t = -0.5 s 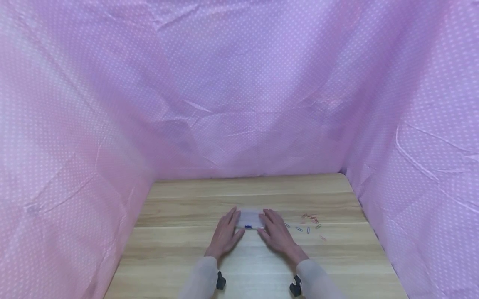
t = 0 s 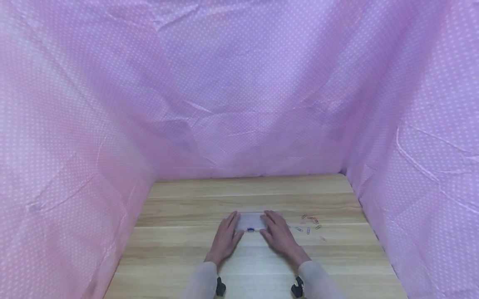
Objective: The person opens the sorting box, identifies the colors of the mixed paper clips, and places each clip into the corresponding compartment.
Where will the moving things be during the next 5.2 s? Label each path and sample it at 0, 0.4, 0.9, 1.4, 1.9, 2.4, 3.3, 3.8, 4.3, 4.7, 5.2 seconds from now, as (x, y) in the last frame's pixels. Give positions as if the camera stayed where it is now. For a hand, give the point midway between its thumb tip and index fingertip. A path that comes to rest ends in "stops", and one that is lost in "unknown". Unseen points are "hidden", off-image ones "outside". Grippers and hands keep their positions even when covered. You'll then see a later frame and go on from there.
right hand: (259, 226) (260, 225) (259, 224) (253, 228) (252, 229) (252, 229) (252, 229) (253, 231) (252, 235) (253, 239) (259, 231)

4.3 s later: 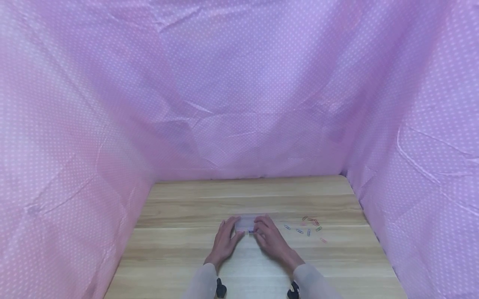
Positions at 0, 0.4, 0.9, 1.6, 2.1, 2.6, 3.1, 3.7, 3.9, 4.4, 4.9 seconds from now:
right hand: (252, 237) (253, 240) (259, 232) (263, 230) (263, 228) (264, 224) (265, 220) (265, 215) stops

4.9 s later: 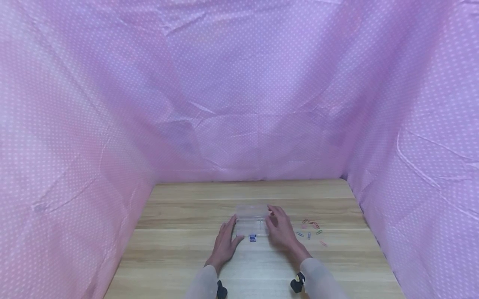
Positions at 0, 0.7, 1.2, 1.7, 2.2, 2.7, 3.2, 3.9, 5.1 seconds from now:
right hand: (265, 214) (265, 221) (264, 225) (264, 226) (264, 226) (264, 226) (265, 225) (273, 226) (298, 235)

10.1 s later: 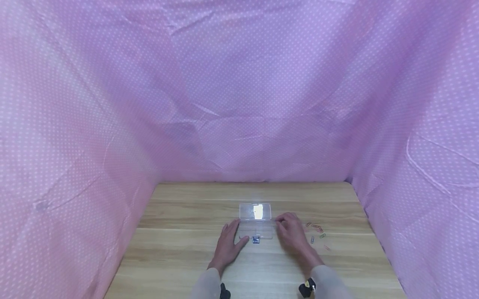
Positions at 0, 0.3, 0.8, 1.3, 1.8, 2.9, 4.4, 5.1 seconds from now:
right hand: (275, 224) (271, 226) (268, 226) (267, 226) (267, 225) (268, 229) (293, 236) (291, 236)

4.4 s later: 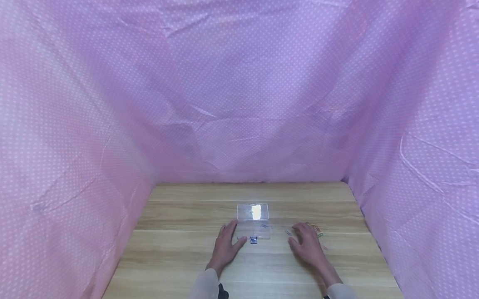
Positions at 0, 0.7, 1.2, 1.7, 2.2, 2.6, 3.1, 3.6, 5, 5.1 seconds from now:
blue paper clip: (288, 233) (288, 233) (288, 233) (288, 232) (287, 233) (288, 233) (289, 228) (289, 226) (278, 220) (278, 220)
right hand: (290, 235) (289, 236) (288, 236) (288, 236) (287, 237) (288, 237) (290, 233) (290, 231) (280, 224) (278, 224)

